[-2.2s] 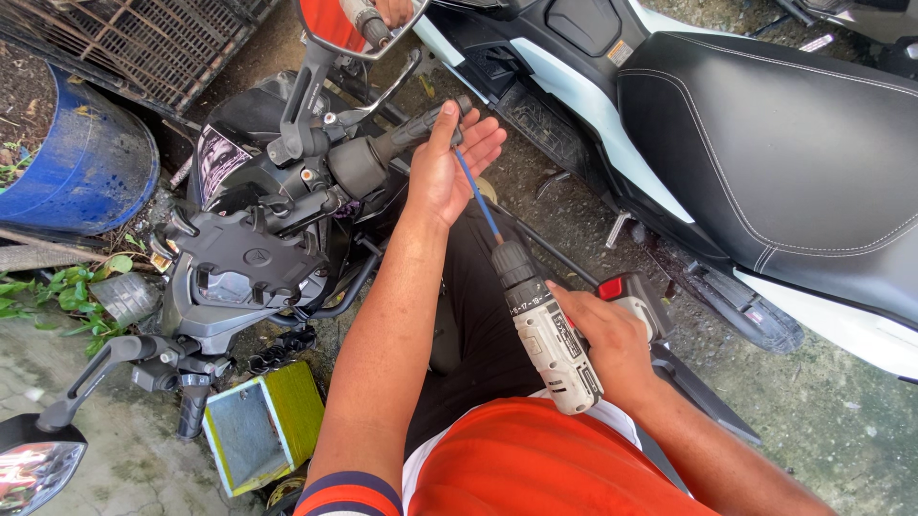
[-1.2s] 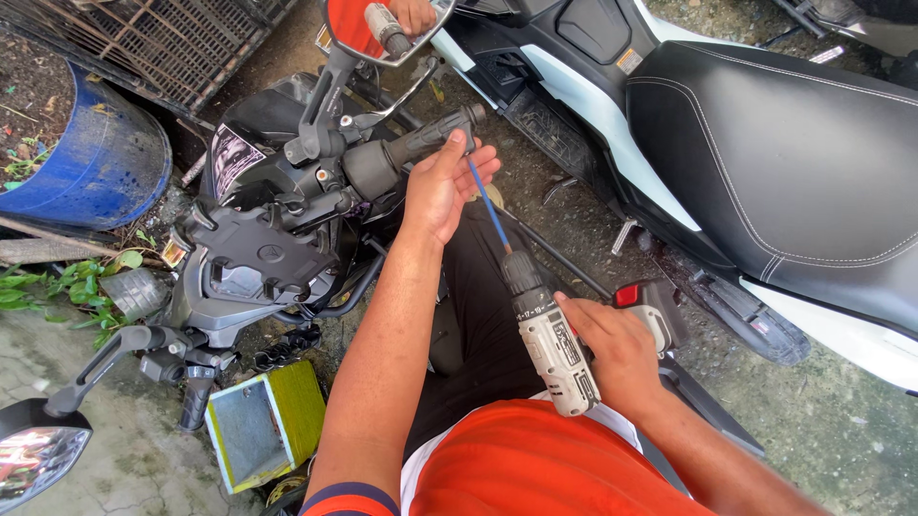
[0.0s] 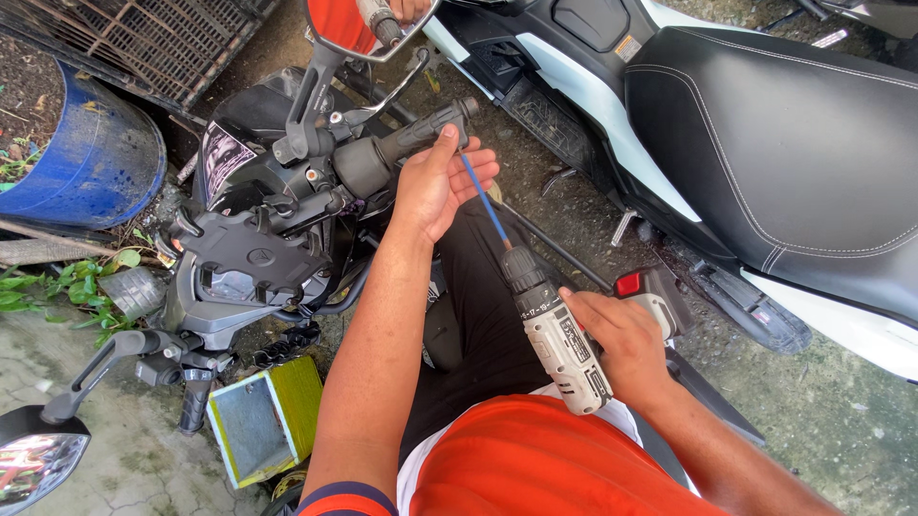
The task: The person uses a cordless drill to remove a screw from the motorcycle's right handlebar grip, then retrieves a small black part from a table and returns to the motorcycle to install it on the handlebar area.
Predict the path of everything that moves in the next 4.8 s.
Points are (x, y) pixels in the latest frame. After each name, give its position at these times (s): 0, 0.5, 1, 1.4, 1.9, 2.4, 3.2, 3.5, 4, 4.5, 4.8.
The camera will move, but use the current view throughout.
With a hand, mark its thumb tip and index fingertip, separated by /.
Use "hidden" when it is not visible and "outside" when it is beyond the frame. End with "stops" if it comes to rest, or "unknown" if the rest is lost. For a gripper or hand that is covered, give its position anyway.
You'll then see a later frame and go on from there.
white cordless drill with blue bit: (561, 347) (561, 343) (561, 341) (559, 340) (559, 339) (562, 338) (561, 337) (563, 337) (566, 381) (536, 384) (533, 381)
right hand: (574, 333)/(565, 293) (569, 328)/(560, 287) (573, 324)/(561, 288) (573, 322)/(558, 287) (571, 319)/(559, 286) (574, 320)/(561, 283) (572, 319)/(560, 283) (570, 320)/(561, 283) (579, 374)/(561, 340) (548, 373)/(516, 360) (546, 370)/(515, 357)

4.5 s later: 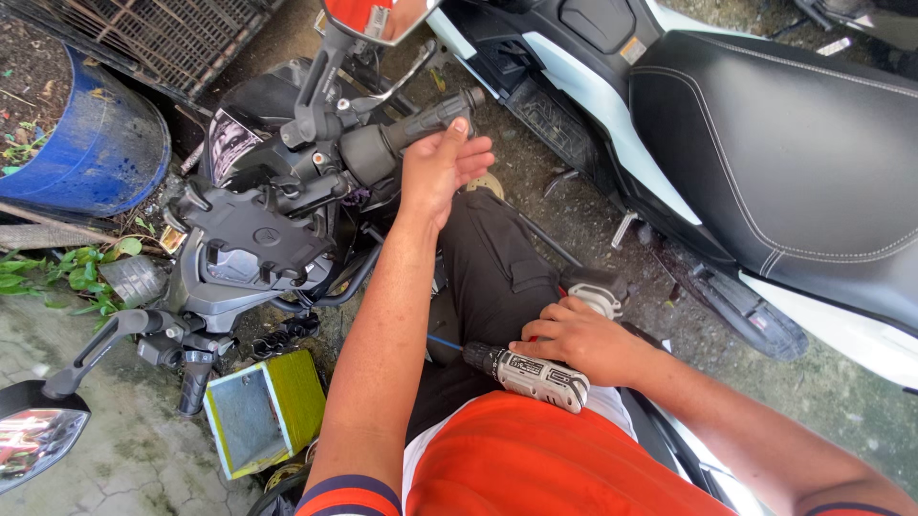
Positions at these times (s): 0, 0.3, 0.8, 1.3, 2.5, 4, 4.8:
left hand: (458, 123)/(475, 135) (464, 126)/(477, 137) (451, 116)/(467, 137) (487, 218)/(499, 209) (537, 339)/(540, 329) stops
right hand: (545, 365)/(514, 351) (544, 362)/(514, 349) (545, 363)/(514, 346) (568, 365)/(521, 344) (415, 152)/(381, 94) (420, 151)/(410, 113) (410, 138)/(372, 87)

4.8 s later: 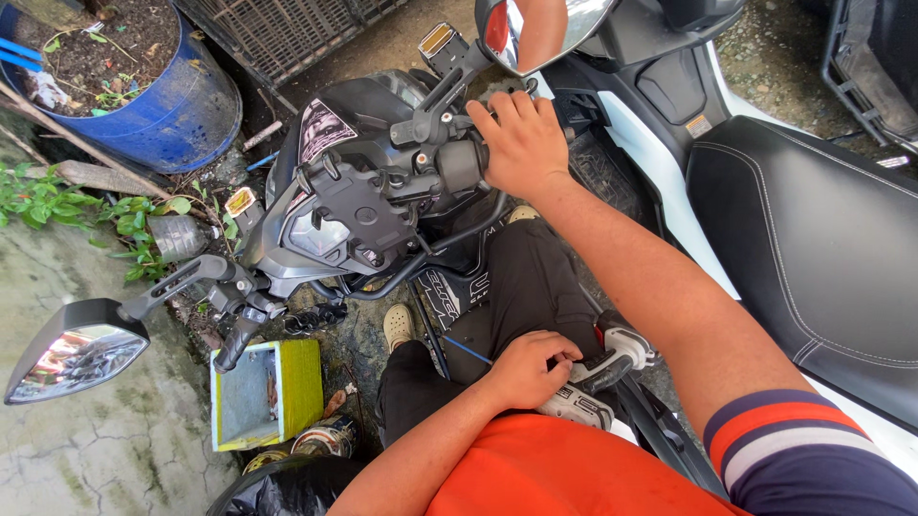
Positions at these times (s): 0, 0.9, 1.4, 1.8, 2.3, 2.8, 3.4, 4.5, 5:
white cordless drill with blue bit: (565, 400) (567, 395) (567, 395) (571, 400) (607, 388) (644, 375) (607, 377) (632, 370) (648, 366)
black motorcycle handlebar with mirrors: (369, 219) (364, 220) (352, 223) stops
left hand: (566, 368)/(574, 359) (545, 248)/(548, 240) (550, 179)/(530, 136) (561, 177)/(530, 134) (538, 178)/(536, 129) (558, 163)/(526, 138) stops
right hand: (492, 158)/(473, 107) (573, 244)/(583, 219) (550, 193)/(546, 206) (597, 403)/(555, 371) (600, 418)/(589, 369) (612, 373)/(625, 343) (591, 381)/(612, 331) (605, 368)/(620, 329) (591, 374)/(596, 348)

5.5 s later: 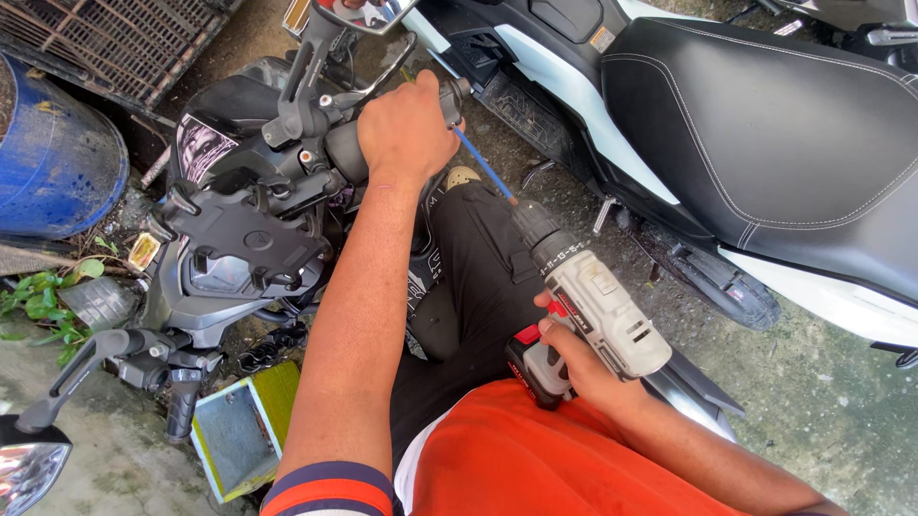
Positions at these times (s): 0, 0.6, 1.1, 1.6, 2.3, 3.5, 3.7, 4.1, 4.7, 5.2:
white cordless drill with blue bit: (595, 310) (588, 313) (590, 312) (593, 315) (594, 318) (518, 358) stops
black motorcycle handlebar with mirrors: (264, 244) (264, 246) (264, 247) (269, 250) (271, 253) (270, 244) (270, 244) (276, 252) (272, 251) (283, 245)
left hand: (460, 126)/(421, 104) (453, 127)/(418, 104) (449, 133)/(418, 100) (452, 134)/(421, 102) (452, 137)/(422, 103) (511, 335)/(508, 321) stops
right hand: (543, 325)/(539, 303) (536, 330)/(536, 311) (539, 330)/(537, 311) (542, 329)/(539, 314) (544, 326)/(542, 311) (551, 315)/(505, 304) (437, 176)/(391, 125) (404, 142)/(357, 84) (405, 147)/(354, 79) (407, 147)/(367, 80)

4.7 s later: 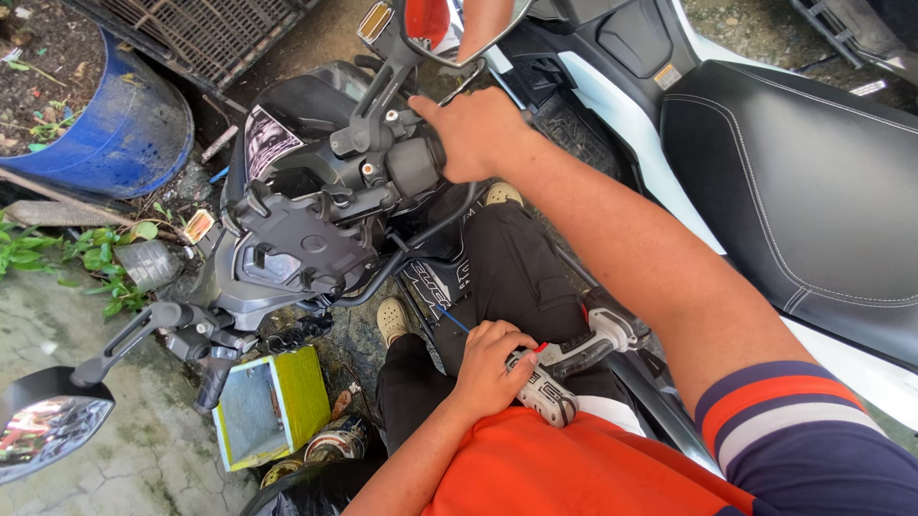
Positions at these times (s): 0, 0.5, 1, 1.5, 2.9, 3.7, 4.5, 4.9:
black motorcycle handlebar with mirrors: (317, 247) (328, 242) (335, 235) (352, 217) (350, 218) (346, 221) (340, 227) (329, 236)
left hand: (532, 358)/(532, 349) (533, 359)/(534, 349) (523, 358)/(517, 344) (234, 364)/(192, 358) (259, 344)/(218, 326) (259, 345)/(221, 329) (269, 344)/(202, 346) (336, 348)/(320, 353)
right hand: (458, 164)/(420, 94) (460, 165)/(431, 97) (461, 162)/(426, 96) (461, 159)/(428, 90) (463, 156)/(426, 74) (465, 162)/(426, 84) (460, 161)/(422, 91) (458, 164)/(418, 82)

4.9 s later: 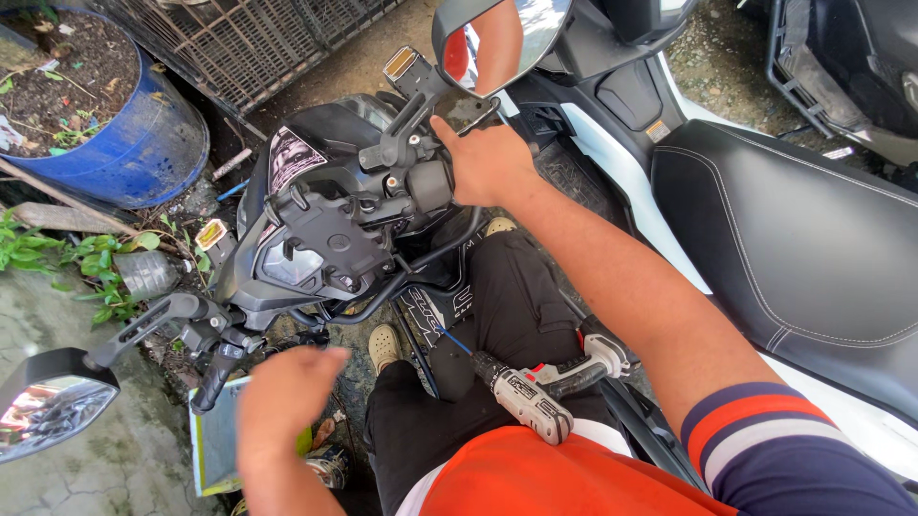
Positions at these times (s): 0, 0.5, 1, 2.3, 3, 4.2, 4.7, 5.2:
left hand: (339, 353)/(321, 359) (513, 158)/(492, 117) (508, 174)/(486, 119) (516, 184)/(500, 143) (520, 197)/(499, 146) (528, 191)/(506, 151) (525, 193)/(501, 146) (503, 258)/(497, 208)
right hand: (468, 187)/(439, 114) (450, 159)/(436, 121) (453, 172)/(459, 148) (516, 171)/(507, 141) (512, 164)/(505, 144) (502, 165)/(497, 158) (542, 257)/(527, 239) (534, 395)/(500, 356)

